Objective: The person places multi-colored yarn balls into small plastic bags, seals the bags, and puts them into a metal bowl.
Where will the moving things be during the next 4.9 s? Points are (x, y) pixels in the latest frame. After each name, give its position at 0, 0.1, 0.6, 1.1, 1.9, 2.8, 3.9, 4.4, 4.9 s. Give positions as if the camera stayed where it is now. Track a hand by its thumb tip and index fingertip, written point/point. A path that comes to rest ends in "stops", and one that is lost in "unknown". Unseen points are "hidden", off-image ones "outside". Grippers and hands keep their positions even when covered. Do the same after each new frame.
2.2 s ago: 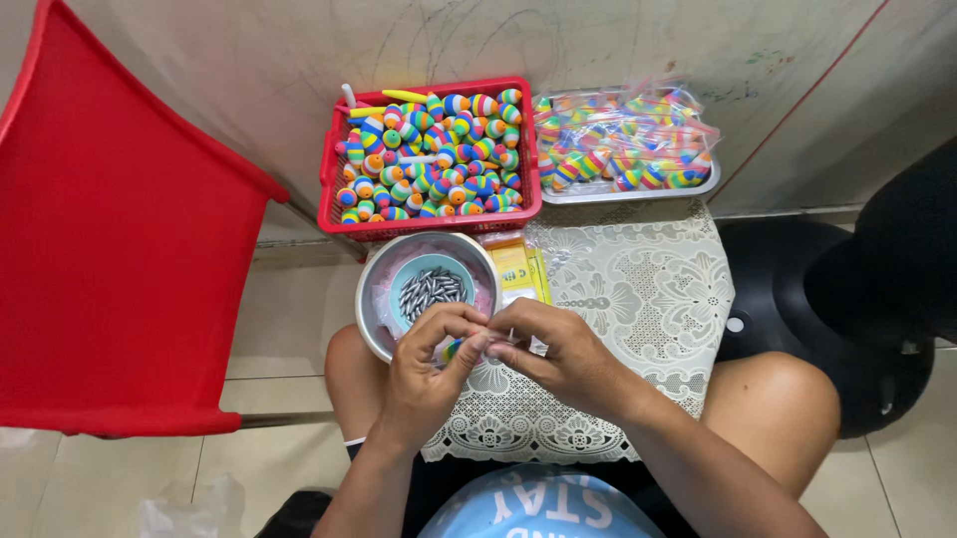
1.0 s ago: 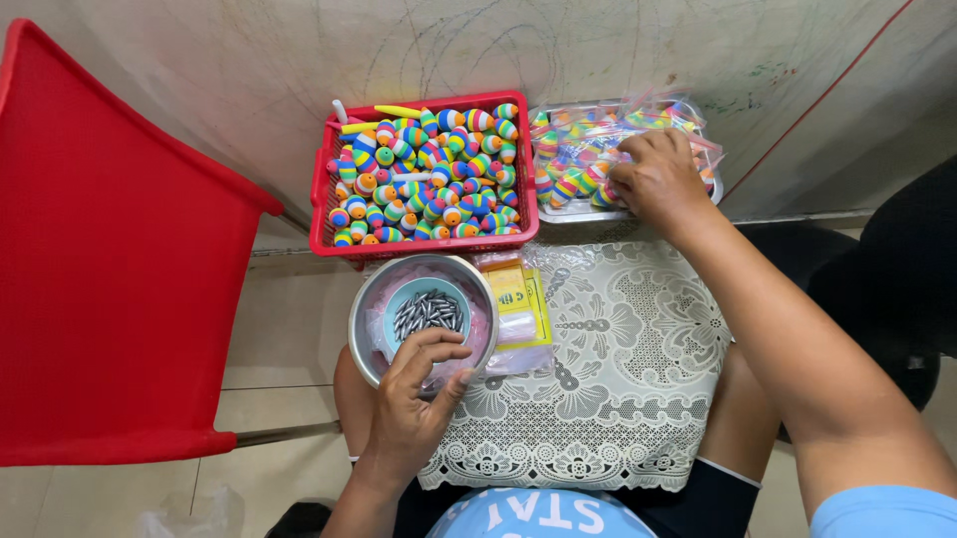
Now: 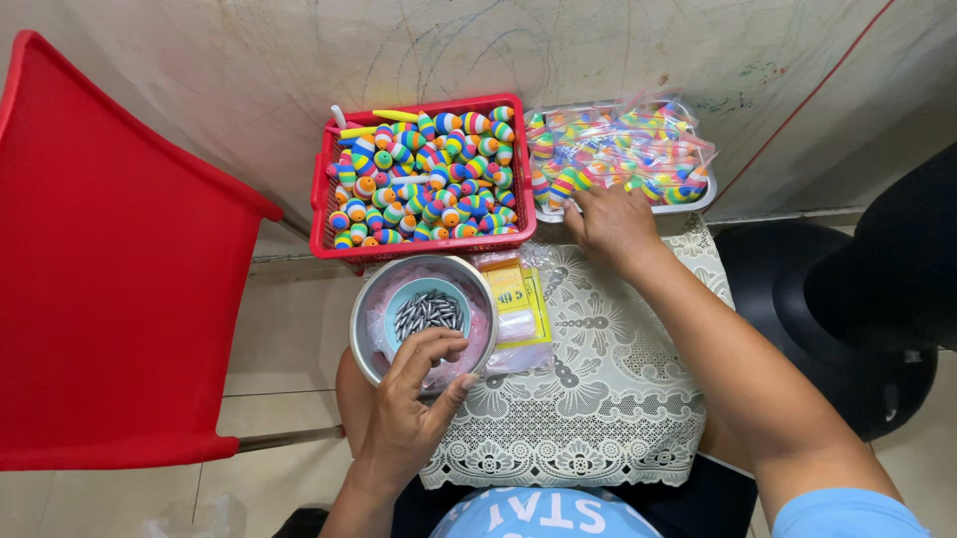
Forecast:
left hand: (469, 378)/(465, 345) (469, 378)/(466, 345) (476, 381)/(476, 350) (473, 383)/(473, 351) (469, 388)/(467, 354) (471, 393)/(472, 360) (353, 357)/(357, 351) (363, 334)/(350, 313) (374, 306)/(356, 301)
right hand: (567, 205)/(580, 211) (571, 204)/(583, 210) (553, 208)/(567, 220) (543, 207)/(558, 214) (529, 198)/(541, 198) (526, 193)/(540, 193) (596, 263)/(589, 246) (565, 330)/(562, 317) (568, 328)/(567, 323)

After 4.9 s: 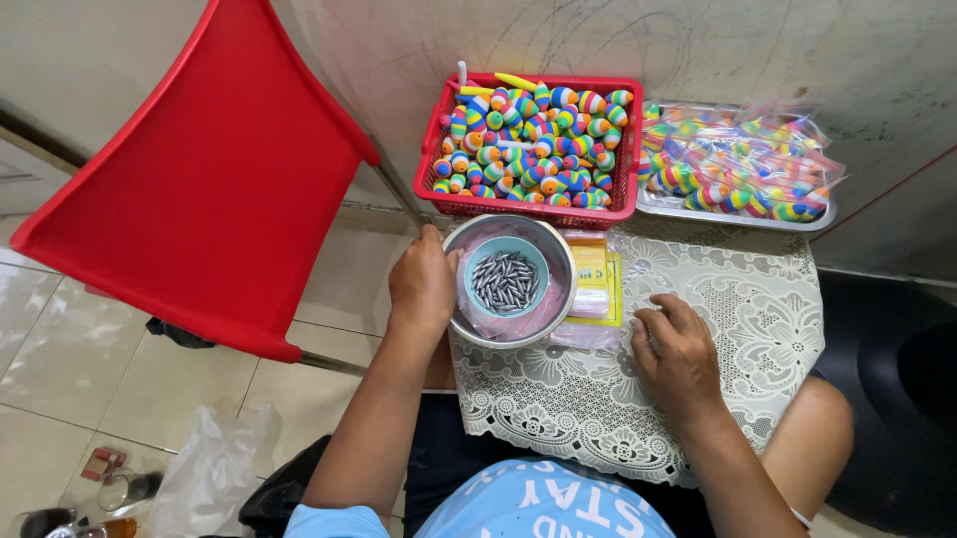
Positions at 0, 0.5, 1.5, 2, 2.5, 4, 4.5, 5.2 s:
small clear zip bag: hidden hidden (453, 263) (459, 273) (538, 321) (576, 338) (568, 348) (566, 358)
left hand: (456, 255)/(441, 247) (458, 256)/(442, 253) (444, 246)/(435, 247) (441, 245)/(433, 220) (519, 307)/(515, 269) (592, 391)/(579, 289) (555, 345)/(557, 323) (580, 368)/(570, 354)
right hand: (641, 320)/(640, 315) (640, 319)/(638, 315) (644, 318)/(640, 314) (647, 317)/(642, 314) (577, 317)/(565, 313) (596, 341)/(600, 339) (598, 341)/(596, 356) (640, 371)/(619, 326)

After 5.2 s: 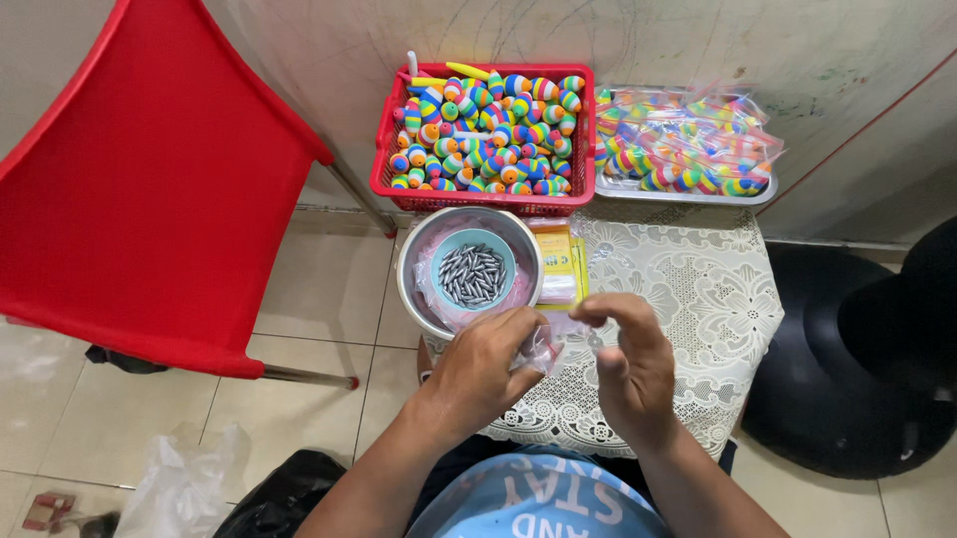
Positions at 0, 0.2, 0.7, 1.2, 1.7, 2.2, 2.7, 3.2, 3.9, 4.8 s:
small clear zip bag: (537, 348) (547, 343) (547, 336) (564, 350) (570, 363) (530, 347) (434, 311) (412, 310) (389, 312) (400, 315)
left hand: (551, 357)/(540, 344) (539, 361)/(544, 330) (515, 341)/(510, 345) (574, 365)/(563, 332) (583, 375)/(569, 345) (555, 363)/(536, 317) (442, 322)/(445, 290) (431, 312)/(423, 277) (406, 319)/(397, 281) (417, 310)/(422, 284)
right hand: (608, 355)/(585, 312) (542, 385)/(585, 333) (585, 357)/(581, 347) (563, 368)/(557, 366) (565, 375)/(576, 390) (616, 362)/(641, 323) (567, 364)/(567, 354) (566, 326)/(569, 319) (536, 286)/(534, 284) (603, 216)/(599, 212)

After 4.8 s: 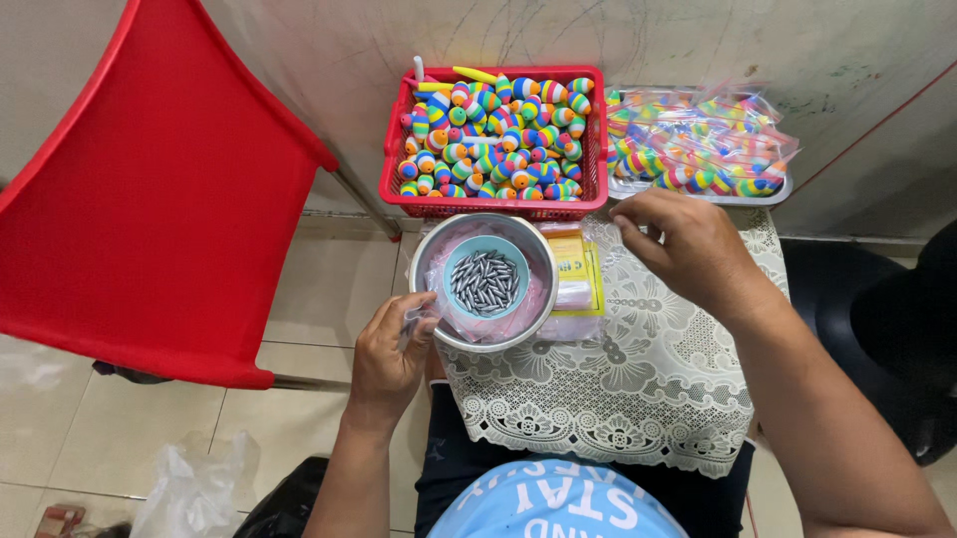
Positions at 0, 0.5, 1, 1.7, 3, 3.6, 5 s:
small clear zip bag: (414, 326) (417, 313) (420, 301) (421, 300) (405, 315) (415, 317) (413, 312)
striped ball with a pink tip: hidden hidden hidden hidden (527, 192) (492, 269) (503, 264)
left hand: (432, 320)/(435, 293) (433, 313)/(438, 286) (428, 312)/(435, 280) (434, 310)/(436, 275) (423, 321)/(414, 287) (436, 326)/(422, 286) (432, 321)/(422, 286)
right hand: (618, 220)/(614, 216) (651, 162)/(647, 163) (699, 129)/(682, 153) (651, 188)/(652, 186) (526, 202)/(516, 197) (496, 276)/(497, 258) (517, 99)/(536, 87)

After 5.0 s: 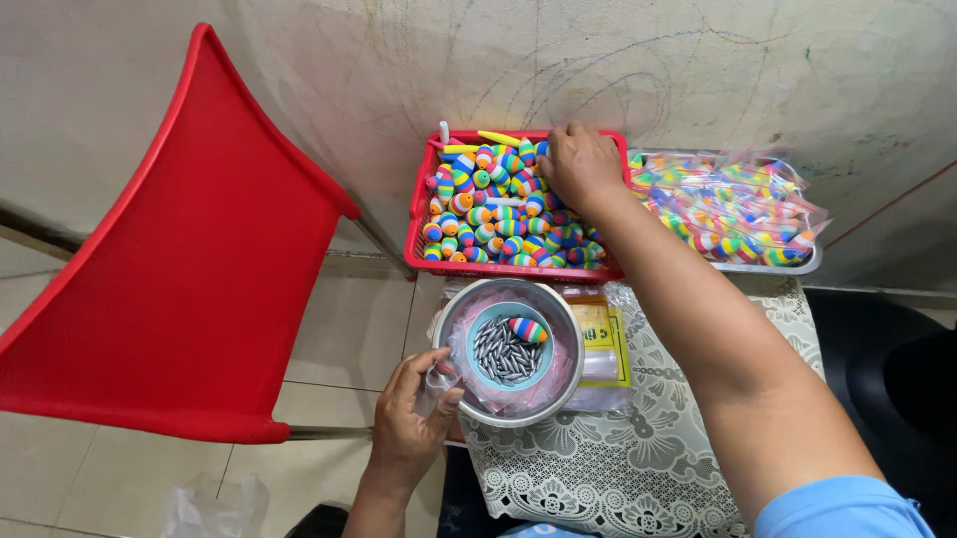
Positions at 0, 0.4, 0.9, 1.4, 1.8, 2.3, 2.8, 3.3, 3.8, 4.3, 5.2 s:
small clear zip bag: (438, 381) (437, 382) (435, 384) (441, 384) (447, 396) (460, 396) (475, 397) (560, 410) (598, 406) (571, 406) (588, 434)
striped ball with a pink tip: (528, 330) (528, 330) (528, 330) (528, 330) (528, 330) (524, 326) (534, 335) (603, 396) (600, 424) (559, 417) (569, 455)
striped ball with blue and green bands: hidden (541, 152) (553, 146) (532, 254) (598, 213) (605, 240) stops
left hand: (458, 393)/(447, 352) (457, 389)/(448, 351) (457, 392)/(447, 351) (463, 393)/(450, 351) (468, 411)/(454, 366) (489, 407)/(464, 357) (512, 412)/(480, 354) (599, 424)/(577, 361) (623, 438)/(611, 358) (589, 416)/(571, 393) (615, 446)/(614, 434)
right hand: (540, 156)/(559, 144) (543, 154)/(548, 137) (556, 157)/(562, 135) (547, 267)/(553, 253) (585, 209)/(599, 211) (525, 338)/(526, 322) (531, 346)/(531, 316) (616, 405)/(634, 374) (622, 413)/(616, 416) (613, 428)/(599, 428) (607, 428)/(602, 414)

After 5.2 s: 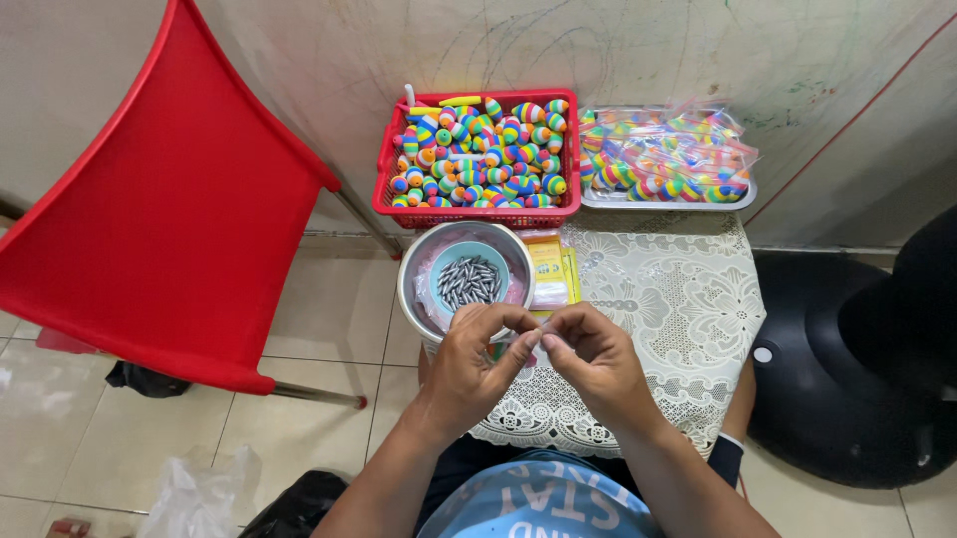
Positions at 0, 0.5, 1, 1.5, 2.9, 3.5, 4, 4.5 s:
small clear zip bag: (523, 339) (520, 348) (512, 324) (516, 329) (517, 349) (522, 345) (537, 321) (538, 356)
striped ball with a pink tip: (501, 350) (502, 351) (498, 331) (505, 334) (508, 358) (515, 354) (530, 311) hidden
left hand: (541, 339)/(542, 332) (534, 343)/(531, 343) (498, 311)/(501, 314) (504, 321)/(502, 314) (518, 336)/(509, 334) (505, 334)/(501, 336) (574, 366)/(551, 351) (540, 343)/(532, 343)
right hand: (545, 339)/(541, 328) (536, 344)/(539, 347) (544, 331)/(543, 325) (540, 332)/(539, 326) (544, 341)/(538, 343) (552, 337)/(544, 336) (562, 323)/(547, 320) (544, 354)/(536, 353)

